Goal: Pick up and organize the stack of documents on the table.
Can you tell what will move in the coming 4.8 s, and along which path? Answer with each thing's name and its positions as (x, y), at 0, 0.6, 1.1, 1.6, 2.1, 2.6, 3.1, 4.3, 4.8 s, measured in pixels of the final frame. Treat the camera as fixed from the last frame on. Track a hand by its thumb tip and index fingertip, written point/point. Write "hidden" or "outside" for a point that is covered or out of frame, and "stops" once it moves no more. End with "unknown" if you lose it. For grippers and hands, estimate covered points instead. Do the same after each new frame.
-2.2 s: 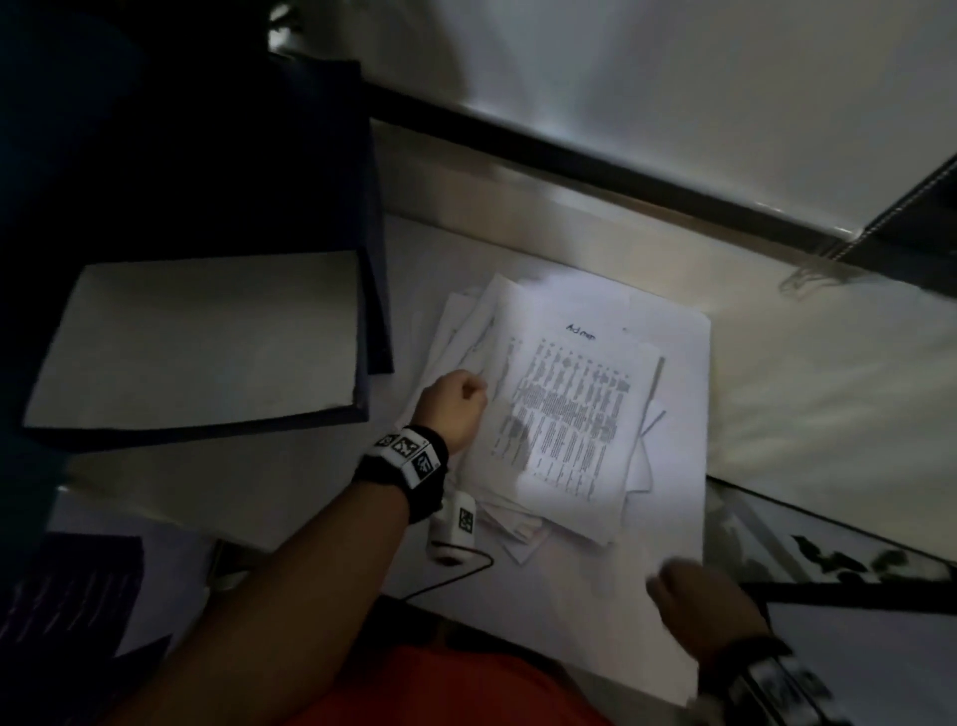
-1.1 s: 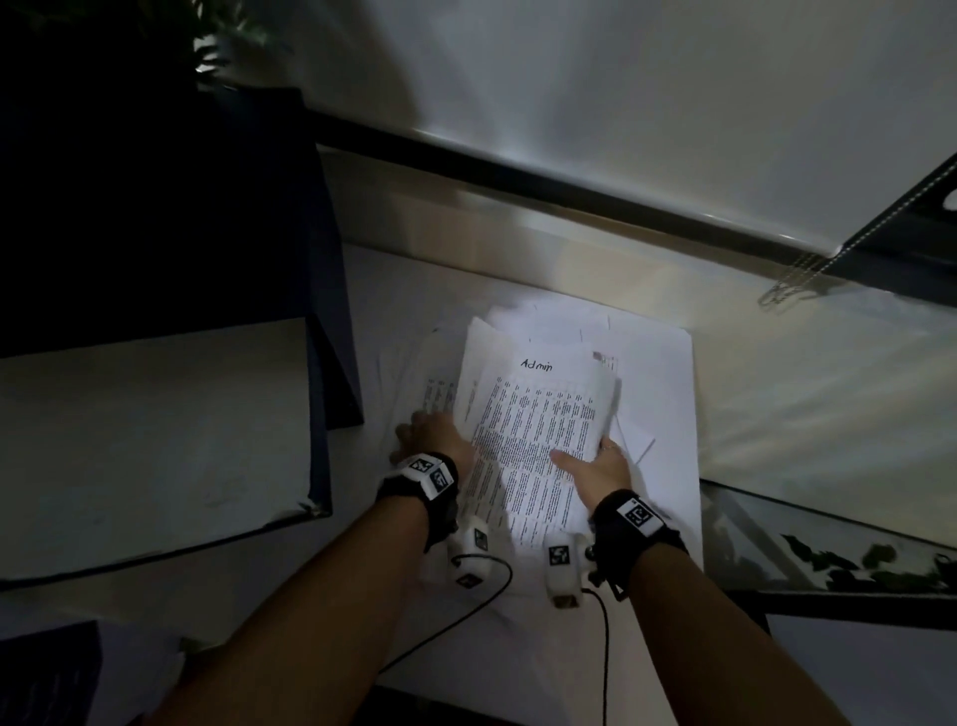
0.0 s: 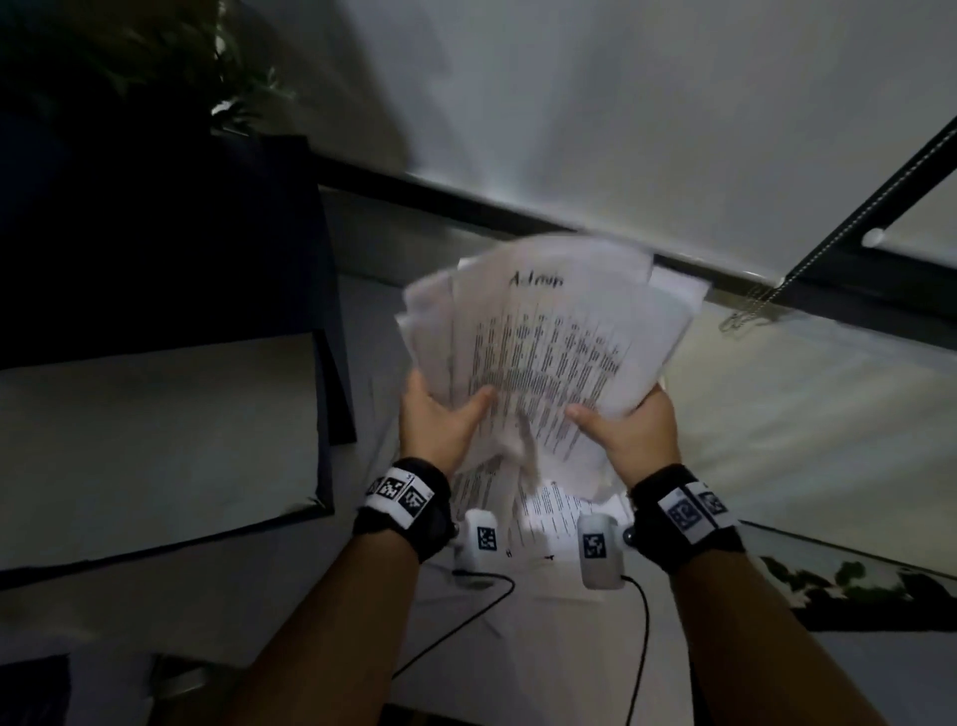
stack of printed documents: (541, 367) (531, 391) (528, 392) (533, 390) (528, 386) (526, 379) (530, 387) hidden hidden
left hand: (491, 388)/(461, 361) (491, 379)/(469, 355) (467, 388)/(465, 377) (508, 319)/(492, 262) (446, 308)/(452, 305) (483, 328)/(460, 309) (481, 401)/(480, 388) unknown
right hand: (567, 409)/(593, 372) (562, 405)/(583, 380) (653, 307)/(664, 299) (575, 371)/(620, 336) (596, 333)/(645, 301) (577, 342)/(601, 335) (558, 397)/(573, 382) (488, 431)/(561, 425) (477, 435)/(509, 430)

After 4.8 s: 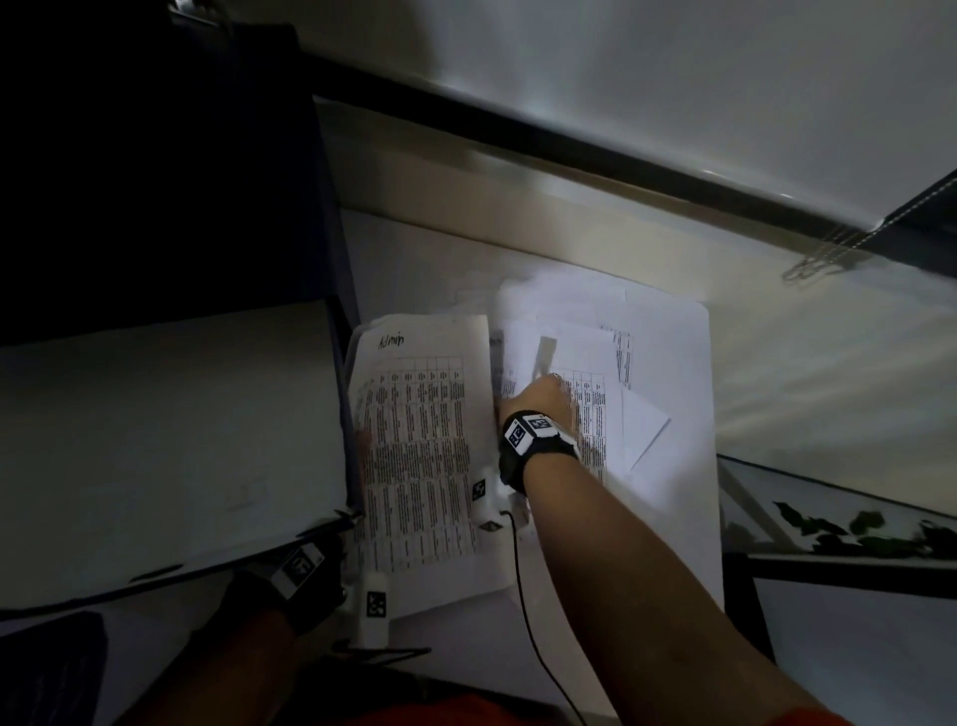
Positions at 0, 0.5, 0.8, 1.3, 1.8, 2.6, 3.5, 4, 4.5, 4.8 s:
stack of printed documents: hidden (444, 460) (477, 459) (424, 465) (462, 449) (456, 447) (451, 452) (456, 454) (460, 456) (481, 454)
bunch of sheets headed Admin: (565, 404) (578, 350) (627, 271) (530, 455) hidden hidden hidden hidden hidden hidden
bunch of sheets with printed table: hidden hidden (646, 513) (646, 513) (647, 437) (640, 434) (575, 419) (546, 401) (614, 340) (698, 277)
right hand: (507, 398)/(541, 392) (612, 339)/(624, 315) (665, 263)/(700, 221) (564, 418)/(596, 374) (638, 436)/(704, 468) (614, 438)/(697, 447) (529, 387)/(596, 355) (511, 409)/(549, 378) (639, 291)/(671, 272) (712, 205)/(757, 159)

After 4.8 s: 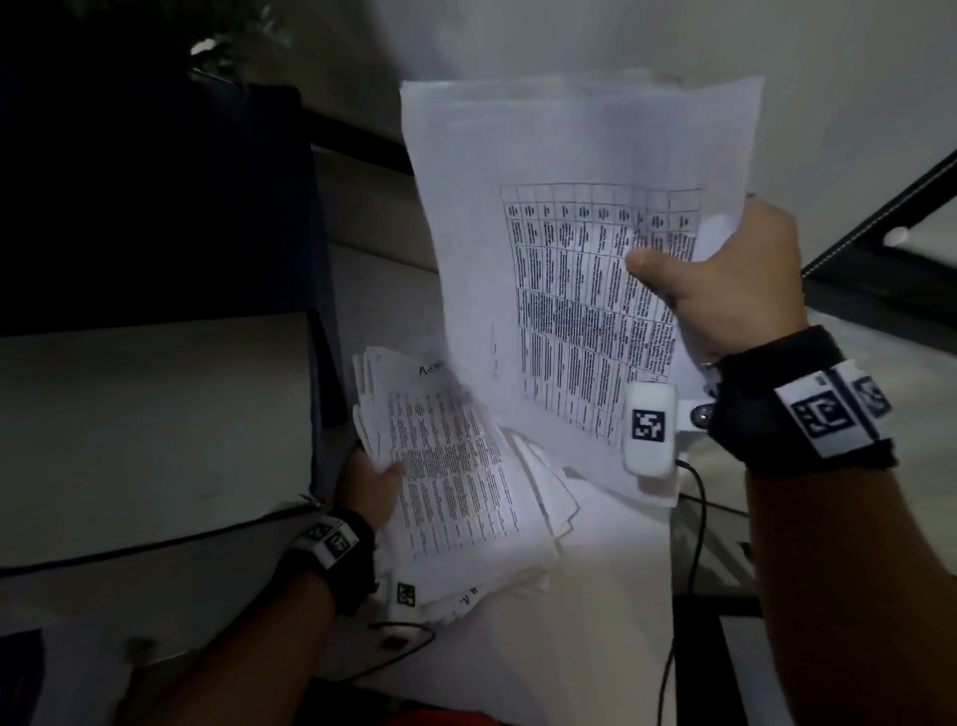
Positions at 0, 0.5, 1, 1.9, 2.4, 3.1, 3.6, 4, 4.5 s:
stack of printed documents: (446, 472) (406, 492) (376, 424) (468, 477) (463, 470) (453, 473) (451, 473) (442, 472) (449, 464)
bunch of sheets with printed table: (576, 284) (542, 393) (484, 471) hidden hidden hidden hidden hidden hidden
left hand: (402, 463)/(395, 446) (386, 457)/(382, 441) (374, 451)/(378, 437) (381, 458)/(366, 434) (389, 446)/(370, 430) (408, 447)/(389, 420) (405, 423)/(376, 421) (377, 451)/(363, 421) (384, 448)/(377, 426)
right hand: (627, 247)/(661, 214) (602, 342)/(610, 312) (525, 431)/(556, 406) (556, 413)/(571, 408) (520, 388)/(525, 386) (530, 398)/(544, 380) (521, 395)/(524, 369) (545, 418)/(558, 407) (572, 441)/(572, 425)

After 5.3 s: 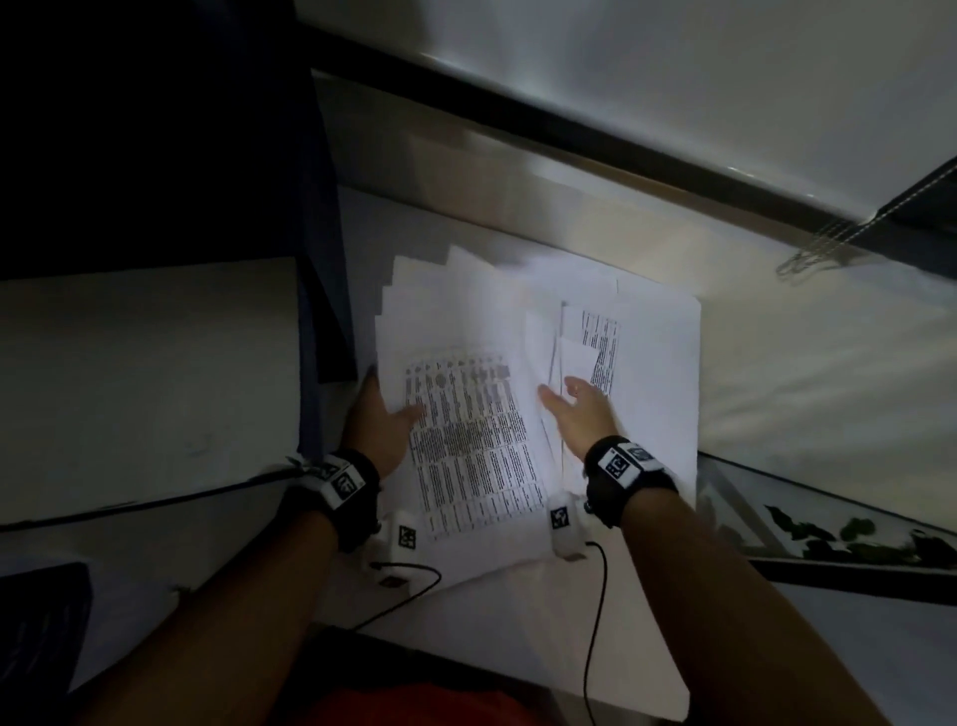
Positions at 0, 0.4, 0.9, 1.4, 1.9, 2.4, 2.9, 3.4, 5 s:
stack of printed documents: (467, 427) (551, 324) (568, 311) (544, 325) (547, 318) (570, 320) (559, 319) (556, 331) (462, 268)
left hand: (418, 407)/(401, 368) (456, 350)/(442, 320) (514, 320)/(435, 263) (492, 218)/(423, 169) (458, 225)/(407, 200) (493, 185)/(463, 204) (503, 236)/(440, 206) (526, 331)/(470, 277) (394, 346)/(406, 315)
right hand: (538, 389)/(563, 377) (599, 346)/(616, 339) (606, 333)/(638, 300) (568, 350)/(591, 324) (591, 335)/(619, 308) (755, 222)/(732, 233) (598, 313)/(633, 288) (590, 337)/(617, 303) (550, 414)/(585, 403)

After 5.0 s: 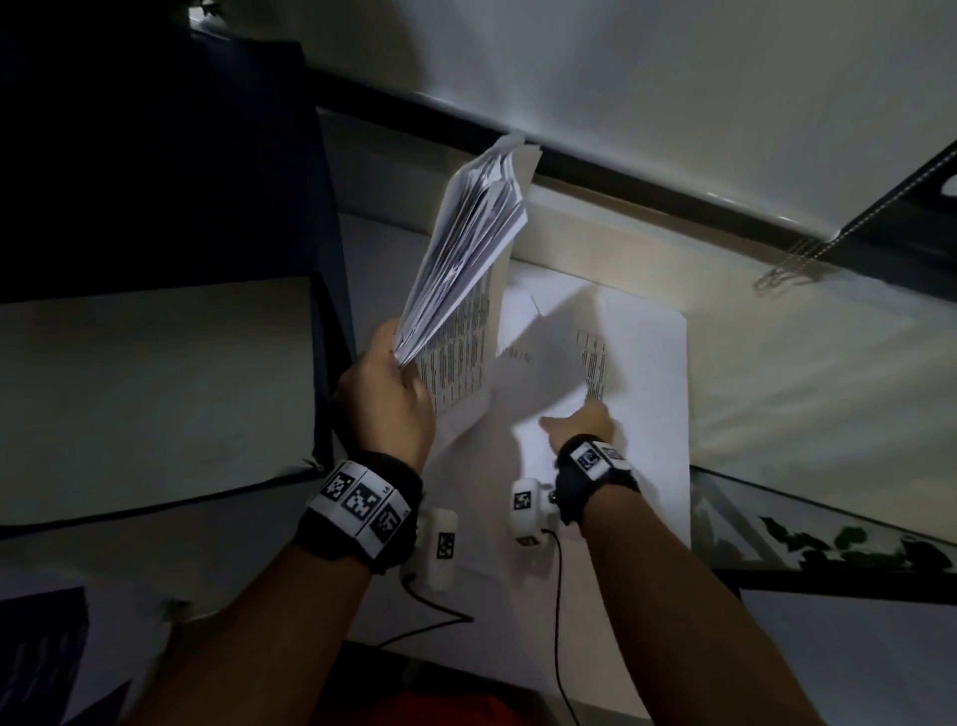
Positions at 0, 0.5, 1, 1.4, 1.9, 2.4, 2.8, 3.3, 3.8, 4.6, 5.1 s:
stack of printed documents: (464, 284) (448, 413) (382, 382) (462, 447) (461, 446) (447, 451) (451, 423) (442, 424) (451, 452) (412, 460) (477, 433)
bunch of blank white sheets: (546, 397) (629, 303) (505, 435) hidden hidden hidden hidden hidden hidden hidden hidden
bunch of sheets with printed table: hidden hidden hidden (569, 356) (566, 379) (556, 375) (561, 359) (546, 349) (566, 293) (534, 423) hidden
left hand: (401, 357)/(412, 328) (405, 421)/(394, 425) (397, 422)/(392, 426) (419, 422)/(399, 417) (400, 437)/(383, 424) (382, 437)/(352, 415) (393, 415)/(367, 388) (378, 412)/(347, 395) (388, 437)/(359, 434) (405, 417)/(403, 409) (384, 415)/(379, 413)
right hand: (548, 424)/(580, 413) (693, 288)/(711, 282) (566, 398)/(582, 384) (513, 394)/(524, 385) (570, 379)/(624, 395) (553, 367)/(609, 362) (546, 389)/(585, 363) (526, 384)/(565, 369) (588, 301)/(608, 277) (561, 413)/(589, 385) (534, 395)/(557, 372)

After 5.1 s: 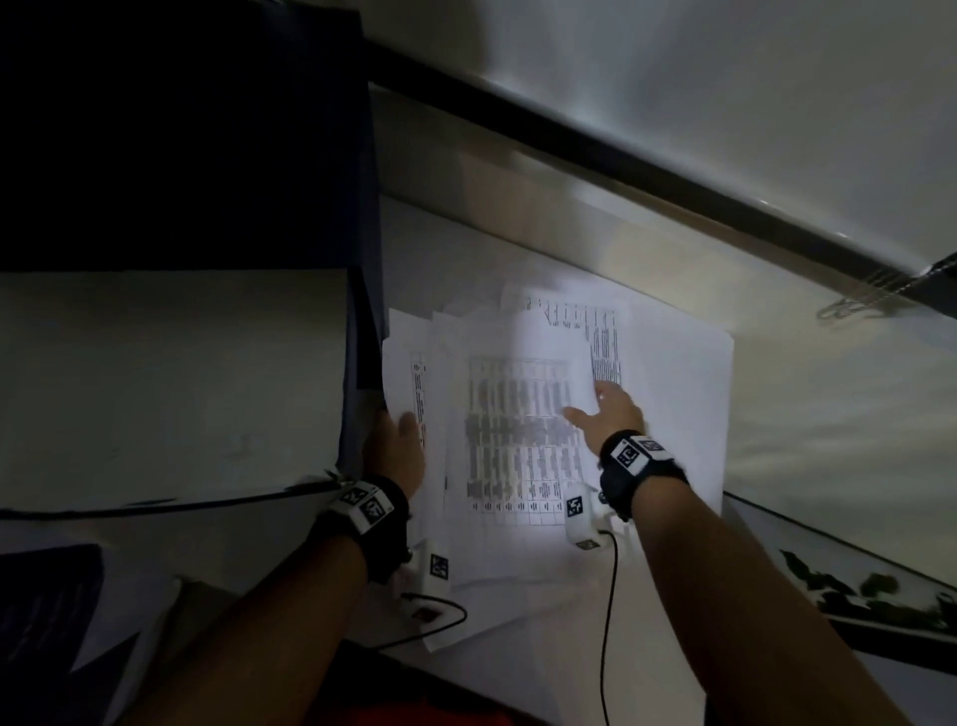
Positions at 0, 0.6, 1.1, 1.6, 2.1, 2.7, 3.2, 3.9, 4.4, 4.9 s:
stack of printed documents: (501, 442) (488, 457) (577, 385) (585, 374) (582, 351) (588, 363) (589, 347) (600, 353) (601, 359) (586, 346)
left hand: (408, 413)/(402, 409) (440, 433)/(419, 416) (495, 398)/(489, 352) (508, 349)/(458, 282) (527, 340)/(484, 299) (538, 357)/(490, 320) (531, 313)/(482, 279) (497, 232)/(479, 224) (562, 323)/(485, 255) (556, 311)/(491, 262)
right hand: (565, 408)/(592, 386) (547, 455)/(587, 431) (630, 398)/(642, 390) (644, 375)/(738, 307) (613, 370)/(637, 362) (763, 272)/(777, 278) (663, 337)/(713, 314) (728, 300)/(745, 281) (743, 278)/(753, 284) (640, 348)/(672, 321)

